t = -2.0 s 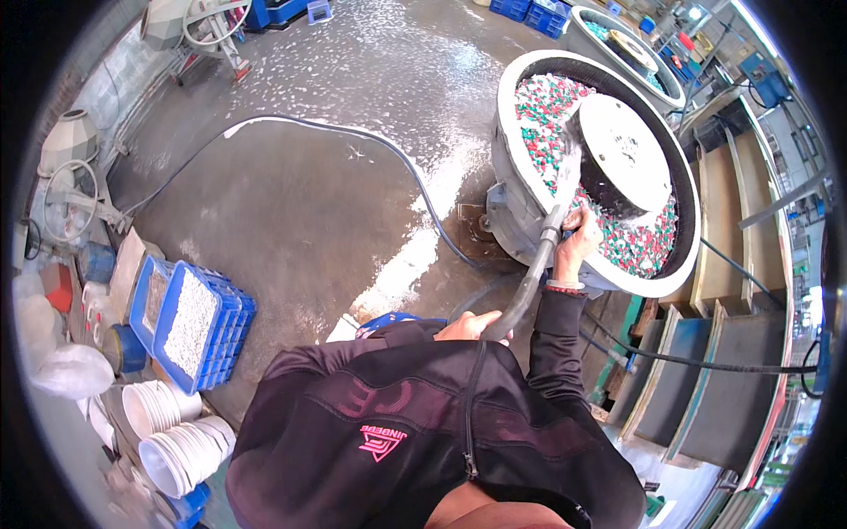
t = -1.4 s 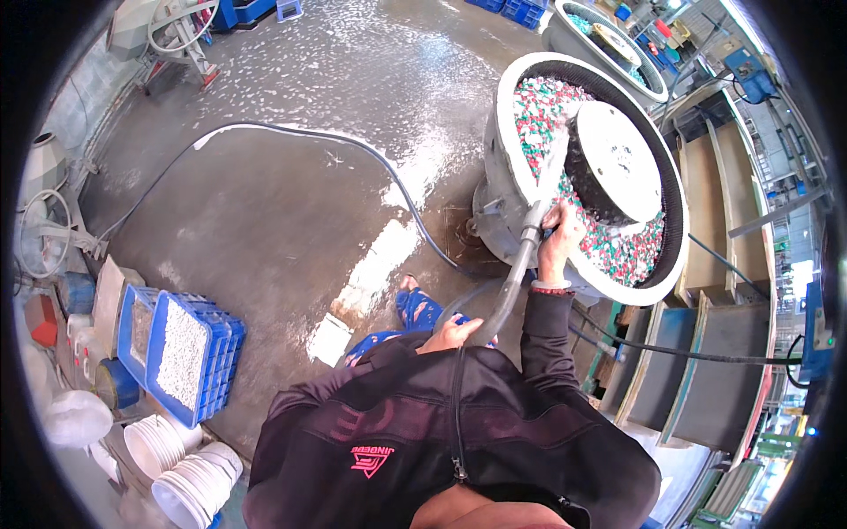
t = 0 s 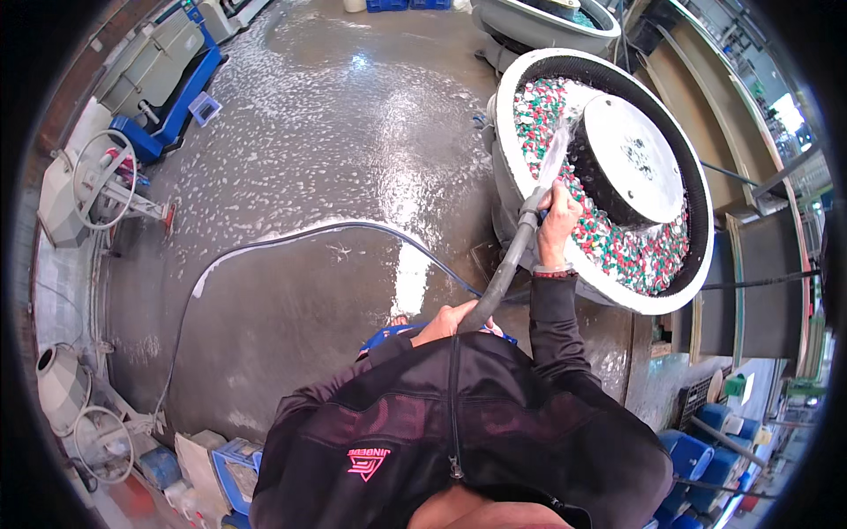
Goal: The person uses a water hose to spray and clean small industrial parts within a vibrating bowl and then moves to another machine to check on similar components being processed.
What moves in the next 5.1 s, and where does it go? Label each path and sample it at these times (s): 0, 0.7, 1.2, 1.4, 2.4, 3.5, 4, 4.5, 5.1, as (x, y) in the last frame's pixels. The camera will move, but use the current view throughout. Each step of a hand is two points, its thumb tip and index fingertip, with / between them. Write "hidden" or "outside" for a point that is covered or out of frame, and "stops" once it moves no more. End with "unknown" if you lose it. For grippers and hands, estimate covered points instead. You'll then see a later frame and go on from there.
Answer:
gray water hose with blue-handled nozzle: (510, 264) (466, 257) (465, 253) (464, 256) (455, 264) (513, 268) (552, 295) (563, 290) (538, 270)
left hand: (487, 335)/(490, 316) (448, 314)/(449, 301) (448, 304)/(446, 290) (446, 313)/(444, 299) (435, 320)/(437, 306) (505, 320)/(503, 305) (534, 338)/(535, 324) (555, 332)/(555, 317) (533, 310)/(531, 299)
right hand: (557, 183)/(545, 202) (526, 162)/(513, 179) (528, 168)/(515, 188) (525, 173)/(514, 190) (511, 170)/(500, 191) (550, 181)/(541, 200) (604, 234)/(590, 247) (603, 227)/(594, 240) (563, 204)/(563, 204)

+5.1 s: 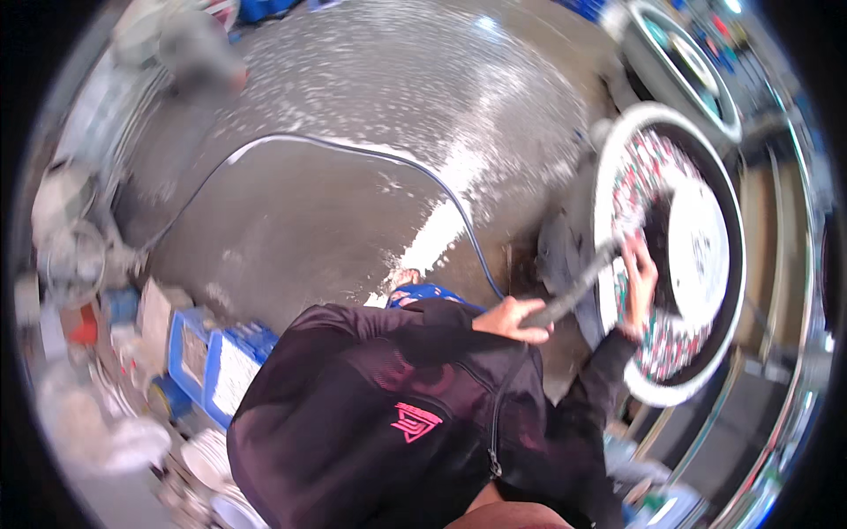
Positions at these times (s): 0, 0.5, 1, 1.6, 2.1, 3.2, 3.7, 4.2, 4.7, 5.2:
gray water hose with blue-handled nozzle: (569, 299) (572, 303) (571, 290) (575, 279) (581, 292) (578, 304) (566, 308) (562, 313) (564, 312) (577, 319)
left hand: (545, 336)/(548, 324) (543, 339)/(546, 323) (537, 327)/(540, 313) (548, 324)/(549, 313) (546, 335)/(547, 324) (537, 343)/(535, 331) (531, 347)/(533, 334) (522, 354)/(527, 341) (520, 358)/(525, 343) (515, 369)/(525, 352)
right hand: (627, 251)/(625, 250) (627, 268)/(632, 253) (639, 245)/(641, 246) (648, 318)/(650, 304) (649, 324)/(649, 311) (640, 307)/(660, 301) (625, 257)/(657, 258) (613, 265)/(651, 262) (649, 252)/(645, 246) (668, 293)/(644, 293)

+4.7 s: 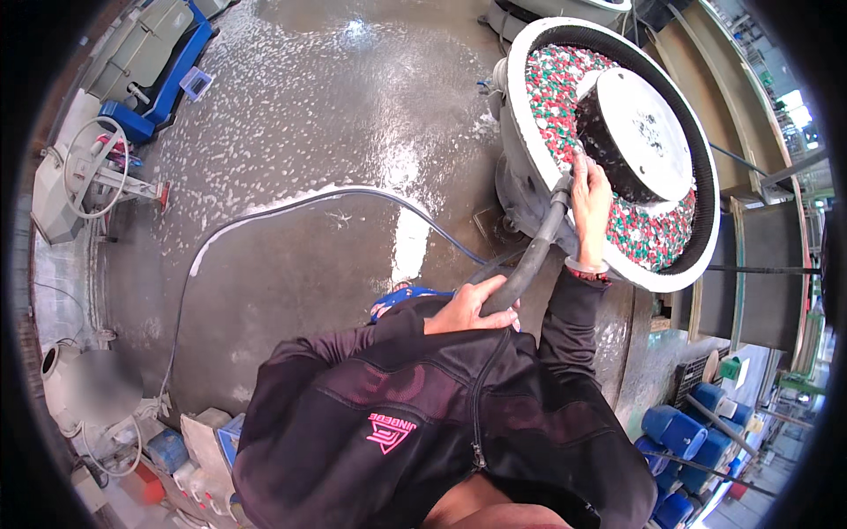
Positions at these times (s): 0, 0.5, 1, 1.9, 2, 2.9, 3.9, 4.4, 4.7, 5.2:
gray water hose with blue-handled nozzle: (535, 255) (550, 255) (541, 258) (607, 301) (607, 297) (580, 265) (612, 292) (622, 307) (625, 321) (686, 335)
left hand: (517, 319)/(516, 303) (518, 330)/(521, 310) (522, 313)/(519, 294) (578, 340)/(579, 324) (579, 336)/(579, 322) (565, 305)/(561, 295) (587, 339)/(584, 331) (603, 355)/(600, 348) (612, 366)/(609, 361) (679, 367)/(675, 365)
right hand: (582, 156)/(577, 153) (622, 181)/(600, 195) (601, 177)/(586, 184) (670, 260)/(653, 266) (670, 256)/(653, 261) (630, 208)/(618, 217) (656, 252)/(646, 258) (670, 319)/(659, 315) (666, 375)/(655, 371) (673, 435)/(668, 431)

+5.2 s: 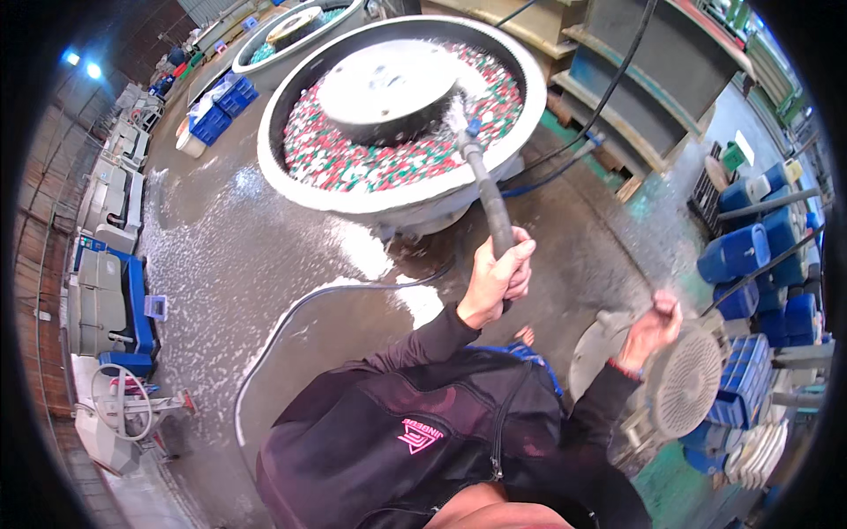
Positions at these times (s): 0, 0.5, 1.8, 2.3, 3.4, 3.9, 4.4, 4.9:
gray water hose with blue-handled nozzle: (492, 201) (623, 136) (594, 20) (599, 38) (554, 9) (537, 14) (506, 44) (491, 44)
left hand: (530, 242)/(529, 245) (659, 163)/(655, 164) (618, 29)/(614, 31) (617, 45)/(615, 49) (569, 11)/(567, 13) (565, 11)/(561, 14) (521, 44)/(520, 45) (510, 43)/(508, 45)
right hand: (678, 306)/(663, 309) (726, 326)/(716, 327) (699, 103)/(697, 109) (678, 89)/(677, 95) (611, 58)/(608, 44) (567, 43)/(556, 34) (577, 82)/(571, 86) (580, 79)/(574, 85)

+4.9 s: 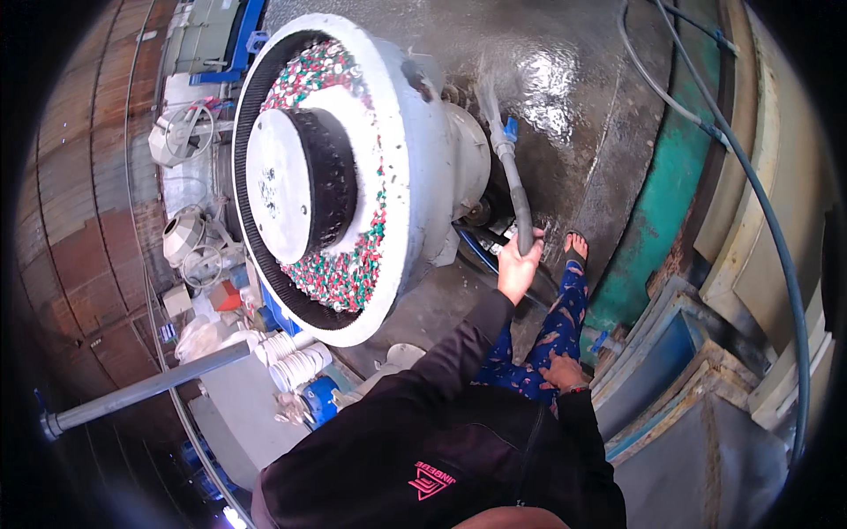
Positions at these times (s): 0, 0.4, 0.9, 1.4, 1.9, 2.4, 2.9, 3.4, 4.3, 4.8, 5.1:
gray water hose with blue-handled nozzle: (519, 201) (521, 235) (409, 339) (329, 381) (287, 359) (267, 329) (251, 313) (232, 284) (213, 216) (205, 188) (208, 156)
left hand: (540, 244)/(541, 238) (530, 273)/(530, 267) (423, 359)/(425, 355) (336, 387)/(336, 382) (292, 365)/(293, 358) (271, 335)/(272, 328) (253, 316)/(254, 312) (234, 285)/(234, 282) (212, 217)/(215, 216) (205, 189)/(208, 188) (209, 156)/(213, 154)
right hand: (541, 370)/(553, 352) (544, 366)/(552, 357) (518, 347)/(523, 334) (423, 332)/(425, 324) (403, 322)/(408, 321) (366, 323)/(374, 320) (343, 310)/(348, 313) (302, 258)/(305, 249) (285, 247)/(289, 241) (240, 210)/(239, 205) (278, 133)/(288, 128)

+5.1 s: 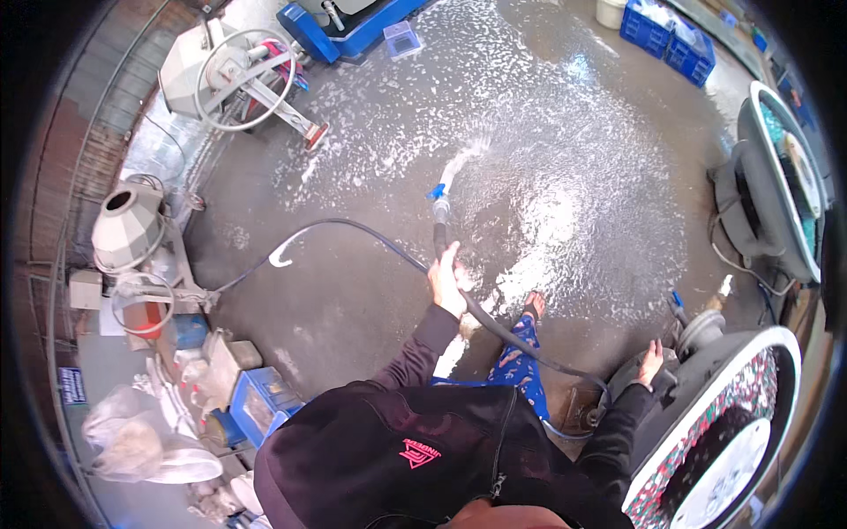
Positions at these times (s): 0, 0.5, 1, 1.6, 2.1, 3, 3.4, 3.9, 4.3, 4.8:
gray water hose with blue-handled nozzle: (439, 238) (515, 210) (502, 196) (481, 205) (521, 219) (574, 319) (596, 403) (670, 408) (688, 413) (696, 399)
left hand: (454, 246)/(459, 247) (508, 221)/(510, 230) (499, 207)/(501, 215) (482, 219)/(484, 224) (523, 230)/(523, 236) (504, 347)/(520, 346) (525, 420)/(541, 416) (639, 443)/(639, 435) (670, 446)/(669, 441) (686, 423)/(683, 422)
right hand: (654, 340)/(659, 336) (681, 308)/(688, 306) (682, 330)/(683, 325) (675, 308)/(675, 312) (651, 293)/(655, 294) (691, 333)/(688, 309) (703, 441)/(706, 408) (728, 416)/(732, 429) (732, 422)/(728, 425) (734, 420)/(731, 420)

